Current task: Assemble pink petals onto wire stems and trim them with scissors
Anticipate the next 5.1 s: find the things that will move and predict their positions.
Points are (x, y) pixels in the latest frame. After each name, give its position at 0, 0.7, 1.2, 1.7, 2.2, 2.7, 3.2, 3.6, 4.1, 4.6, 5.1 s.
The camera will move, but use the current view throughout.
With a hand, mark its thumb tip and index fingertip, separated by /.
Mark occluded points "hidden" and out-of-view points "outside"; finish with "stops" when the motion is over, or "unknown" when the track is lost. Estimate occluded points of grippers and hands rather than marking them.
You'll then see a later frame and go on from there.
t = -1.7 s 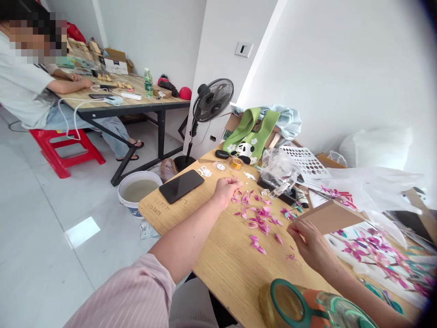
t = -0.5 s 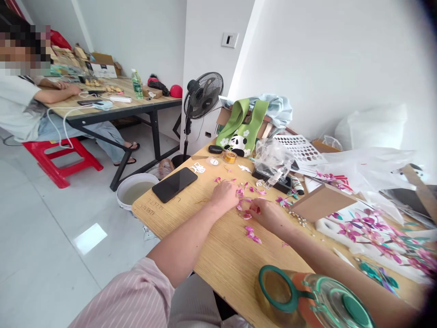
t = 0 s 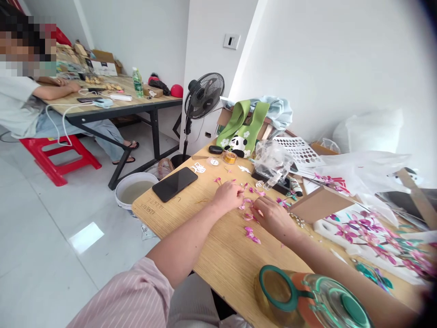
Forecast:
pink petal bud on a wire stem: hidden (250, 189) (251, 191) (251, 189) (250, 186) (250, 187) (255, 185) (315, 200) hidden outside outside
left hand: (242, 196)/(246, 197) (253, 194)/(249, 198) (256, 193)/(251, 195) (254, 189)/(247, 194) (252, 186)/(247, 191) (254, 189)/(248, 193) (257, 187)/(250, 191) (315, 213)/(309, 205) unknown
right hand: (255, 208)/(255, 214) (258, 198)/(261, 204) (249, 199)/(250, 204) (249, 198)/(252, 203) (255, 200)/(253, 203) (251, 197)/(253, 201) (254, 195)/(257, 199) (376, 236)/(354, 241) unknown

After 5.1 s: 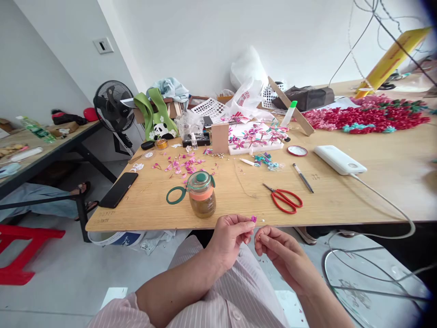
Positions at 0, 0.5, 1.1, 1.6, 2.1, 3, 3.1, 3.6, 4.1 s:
pink petal bud on a wire stem: (253, 220) (247, 212) (255, 215) (265, 225) (254, 209) (252, 215) (250, 214) (247, 213) (244, 214)
left hand: (256, 224)/(254, 228) (252, 216)/(249, 221) (258, 221)/(255, 227) (271, 231)/(265, 236) (258, 212)/(256, 218) (255, 219)/(256, 222) (254, 218)/(255, 221) (252, 217)/(251, 221) (249, 217)/(247, 224)
right hand: (262, 234)/(260, 242) (254, 232)/(255, 243) (264, 239)/(268, 250) (276, 251)/(282, 263) (283, 260)/(286, 278) (258, 233)/(262, 246) (257, 232)/(261, 246) (254, 232)/(258, 245) (259, 238)/(260, 248)

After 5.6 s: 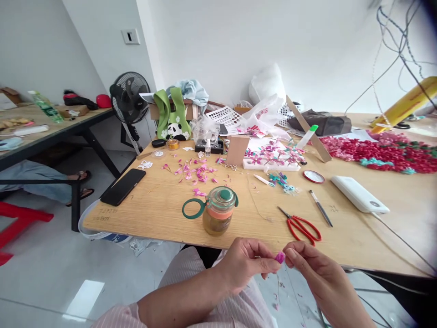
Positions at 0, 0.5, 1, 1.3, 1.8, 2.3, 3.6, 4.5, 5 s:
red-handled scissors: (300, 226) (300, 226) (300, 226) (300, 226) (299, 231) (298, 295) (283, 301) stops
pink petal bud on a wire stem: (280, 258) (262, 249) (260, 248) (262, 242) (258, 232) (258, 232) stops
left hand: (285, 266)/(277, 266) (267, 255)/(262, 257) (262, 253)/(259, 253) (264, 245)/(263, 249) (263, 240)/(262, 242) (261, 238)/(260, 240) (262, 242)/(260, 244) stops
right hand: (287, 249)/(286, 260) (273, 192)/(274, 199) (248, 168)/(248, 167) (310, 225)/(308, 224) (307, 234)/(303, 233) (295, 291)/(291, 295) (277, 297)/(280, 301) stops

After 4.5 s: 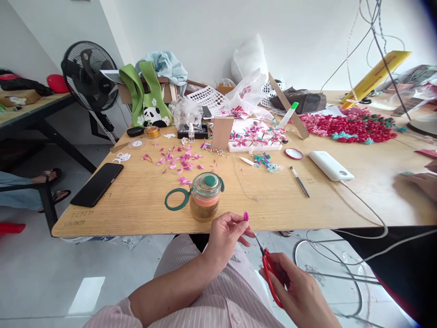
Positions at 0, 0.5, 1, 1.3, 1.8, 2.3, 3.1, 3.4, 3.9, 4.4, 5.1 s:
red-handled scissors: (268, 269) (269, 270) (269, 270) (269, 269) (269, 272) (270, 271) (270, 280) (271, 283) (271, 282) (273, 277) (277, 205)
right hand: (265, 268)/(267, 270) (267, 268)/(265, 269) (267, 268)/(266, 271) (266, 268)/(268, 275) (263, 269)/(266, 276) (267, 267)/(269, 276) (261, 267)/(264, 286) (262, 270)/(266, 290) (261, 269)/(263, 287) (265, 266)/(267, 283) (280, 209)/(276, 206)

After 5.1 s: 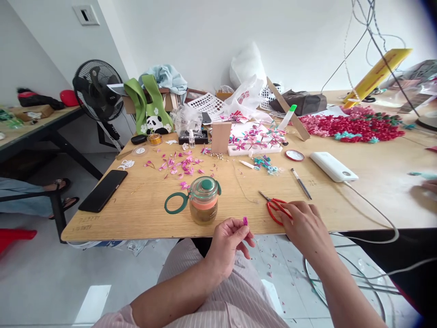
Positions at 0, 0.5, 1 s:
right hand: (280, 212)/(276, 209) (264, 238)/(264, 252) (279, 247)/(276, 264)

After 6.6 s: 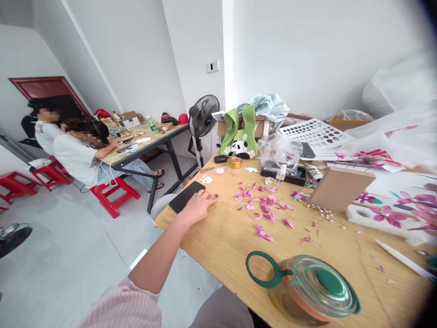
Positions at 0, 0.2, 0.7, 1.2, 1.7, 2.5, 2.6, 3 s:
left hand: (204, 206)/(218, 200) (203, 206)/(215, 200) (206, 209)/(214, 207) (204, 217)/(210, 216) (222, 210)/(227, 201) (247, 193)/(251, 182) (246, 193)/(250, 182) (243, 193)/(247, 183)

